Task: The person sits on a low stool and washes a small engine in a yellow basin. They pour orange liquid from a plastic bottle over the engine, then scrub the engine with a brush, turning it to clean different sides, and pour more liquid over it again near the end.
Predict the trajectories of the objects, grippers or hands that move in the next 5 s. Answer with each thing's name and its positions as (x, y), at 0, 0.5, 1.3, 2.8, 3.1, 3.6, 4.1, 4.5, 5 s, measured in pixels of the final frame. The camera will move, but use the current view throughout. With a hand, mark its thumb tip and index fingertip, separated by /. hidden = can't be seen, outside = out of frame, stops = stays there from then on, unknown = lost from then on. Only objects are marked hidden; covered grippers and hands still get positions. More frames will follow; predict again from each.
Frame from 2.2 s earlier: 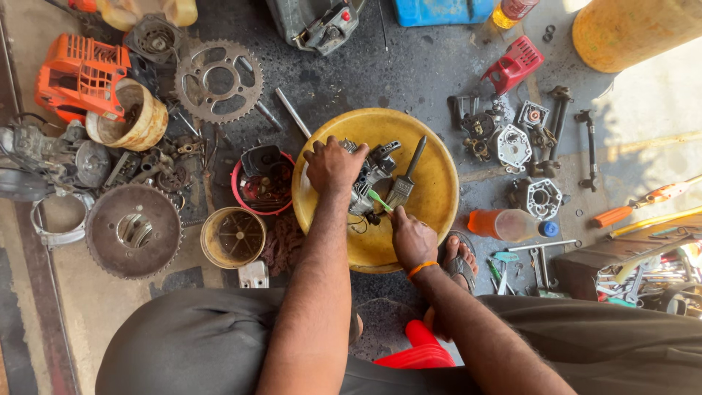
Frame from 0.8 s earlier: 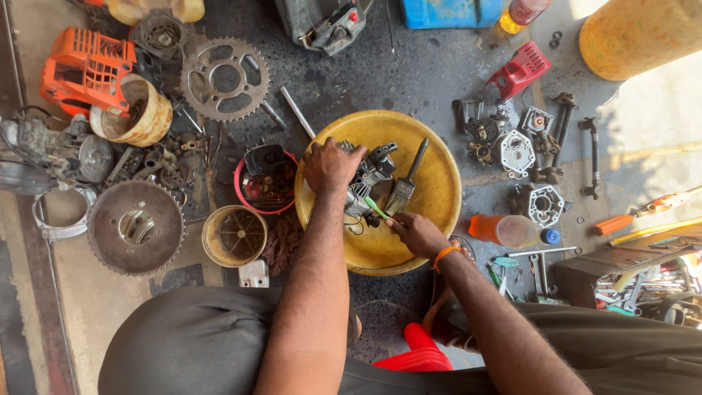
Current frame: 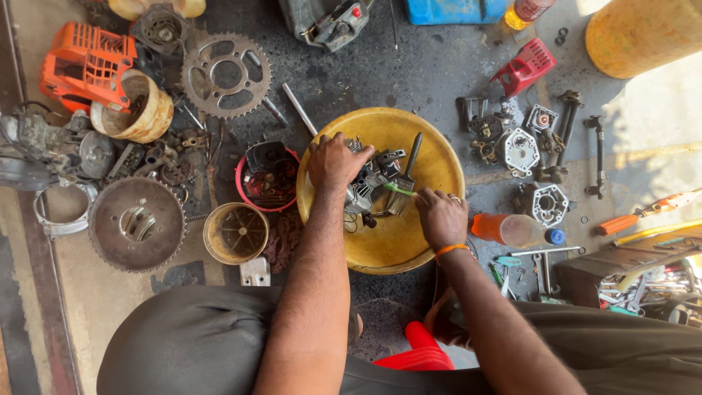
small metal engine: (370, 179) (374, 174) (372, 178) (373, 194) (379, 185) (388, 183) (398, 191) (399, 192) (393, 184)
green toothbrush: (404, 192) (378, 199) (383, 197) hidden hidden (410, 206) (440, 177) (426, 200) (415, 198)
left hand: (372, 151)/(339, 137) (369, 146)/(335, 149) (372, 146)/(337, 137) (346, 160)/(346, 156) (400, 189)/(335, 168) (394, 192)/(366, 137) (417, 207)/(390, 150) (422, 215)/(399, 159) (404, 198)/(379, 144)
right hand: (412, 199)/(421, 201) (379, 206)/(376, 222) (397, 209)/(400, 208) (392, 204)/(404, 201) (385, 198)/(393, 193) (409, 211)/(413, 222) (449, 198)/(440, 206) (431, 221)/(433, 225) (423, 207)/(432, 212)

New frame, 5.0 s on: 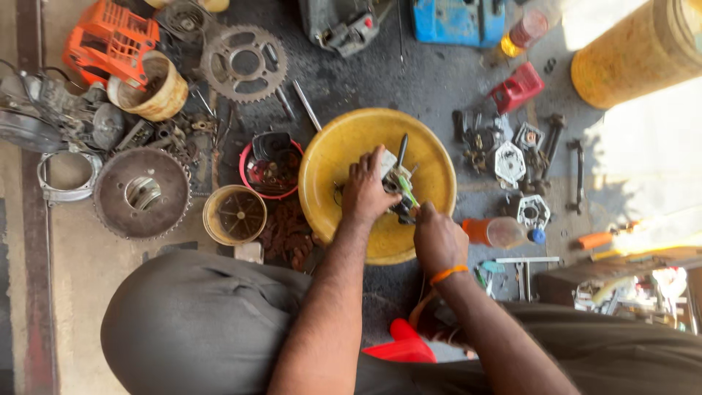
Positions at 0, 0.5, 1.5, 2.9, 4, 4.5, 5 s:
small metal engine: (389, 182) (386, 178) (390, 175) (387, 180) (372, 177) (372, 178) (380, 183)
green toothbrush: (409, 195) (397, 179) (404, 171) (404, 187) (394, 209) (399, 199) (406, 186)
left hand: (398, 196)/(379, 143) (403, 186)/(374, 143) (400, 180)/(374, 142) (397, 187)/(366, 137) (385, 158)/(333, 126) (382, 159)/(338, 131) (378, 149)/(328, 150)
right hand: (416, 204)/(424, 209) (402, 193)/(411, 199) (398, 192)/(407, 197) (413, 200)/(424, 199) (397, 216)/(399, 221) (392, 215)/(395, 219) (418, 196)/(406, 214)

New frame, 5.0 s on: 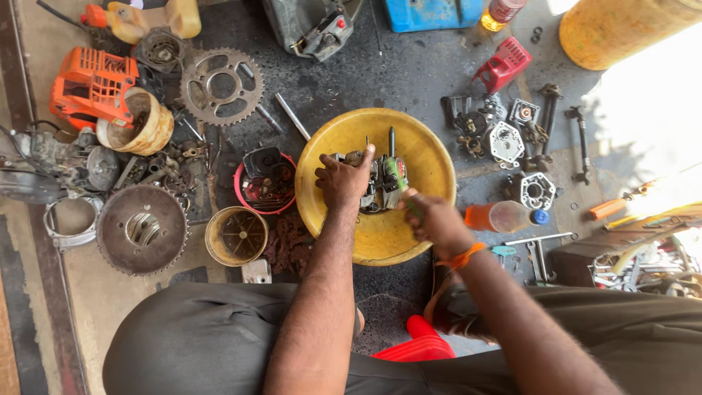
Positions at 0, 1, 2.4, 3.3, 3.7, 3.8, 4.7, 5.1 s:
green toothbrush: (400, 182) (381, 202) (371, 187) (381, 199) (381, 185) (380, 186) (388, 181) (391, 181)
right hand: (413, 192)/(404, 211) (381, 200)/(373, 217) (373, 201)/(368, 222) (386, 203)/(387, 223) (393, 196)/(395, 196) (387, 197)/(384, 205) (401, 195)/(413, 200) (399, 193)/(409, 198)

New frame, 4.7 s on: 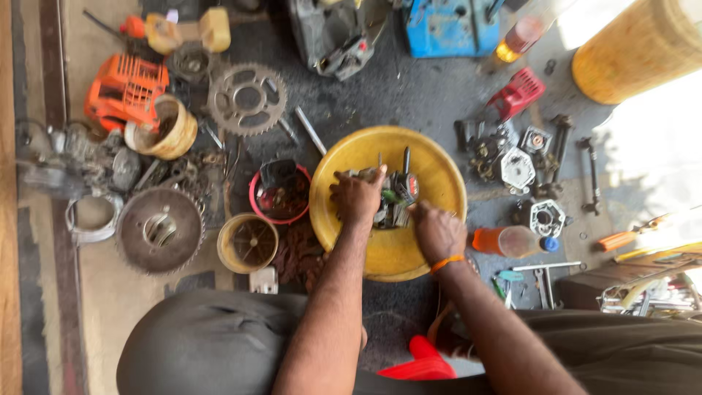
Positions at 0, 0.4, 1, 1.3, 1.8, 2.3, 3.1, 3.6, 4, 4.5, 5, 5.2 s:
green toothbrush: (399, 200) (402, 200) (407, 200) (403, 203) (411, 201) (389, 244) (404, 222) (414, 208) (406, 214) (408, 209) (409, 216) (407, 218)
left hand: (384, 165)/(329, 169) (388, 170)/(338, 173) (396, 169)/(340, 170) (395, 167)/(338, 168) (398, 173)/(342, 172) (394, 168)/(341, 166) (382, 214)/(350, 168) (389, 216)/(354, 174) (408, 224)/(375, 181) (403, 224)/(374, 189) stops
right hand: (411, 214)/(423, 220) (410, 212)/(419, 217) (420, 212)/(430, 219) (412, 214)/(420, 218) (422, 211)/(430, 215) (397, 249)/(405, 254) (408, 231)/(408, 236) (424, 214)/(425, 232) (405, 229)/(405, 231) (407, 234)/(406, 238) (406, 233)/(409, 237) (404, 230)/(403, 243)

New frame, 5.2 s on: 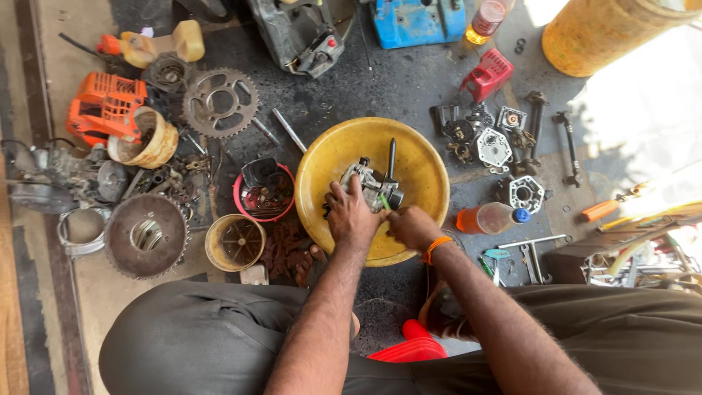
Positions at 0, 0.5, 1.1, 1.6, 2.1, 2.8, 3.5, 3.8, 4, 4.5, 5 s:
small metal engine: (366, 188) (369, 187) (348, 181) (353, 183) (362, 182) (364, 176) (364, 178) (364, 179) (358, 180) (352, 186) (352, 183)
green toothbrush: (386, 204) (386, 204) (397, 216) (380, 219) stops
dark-handled paintbrush: (392, 165) (392, 165) (392, 165) (392, 165) (406, 178) (359, 192) (355, 190) (362, 188) (359, 189) (371, 178) (378, 189)
left hand: (385, 216)/(351, 178) (383, 215)/(355, 174) (330, 191)/(351, 151) (331, 190)/(341, 140) (345, 188)/(353, 144) (358, 172)/(351, 129) (360, 184)/(352, 133) (348, 184)/(361, 138) (340, 188)/(357, 143) (334, 191)/(348, 144) (332, 192)/(342, 142)
right hand: (386, 216)/(387, 230) (383, 220)/(390, 228) (410, 226)/(410, 237) (388, 198)/(406, 184) (399, 188)/(402, 189) (378, 190)/(369, 183) (388, 187)/(379, 176) (382, 190)/(370, 181) (374, 186)/(365, 176) (371, 181)/(364, 176) (376, 191)/(369, 185)

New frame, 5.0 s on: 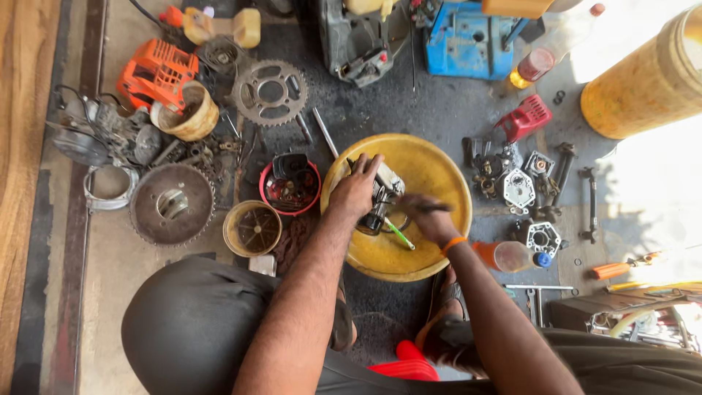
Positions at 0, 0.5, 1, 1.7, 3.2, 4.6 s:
dark-handled paintbrush: (417, 207) (423, 188) (421, 187) (427, 198) (432, 209) (423, 213)
right hand: (400, 208)/(393, 201) (402, 193)/(393, 184) (404, 196)/(394, 189) (411, 200)/(399, 189) (417, 202)/(407, 207) (418, 213)/(418, 210)

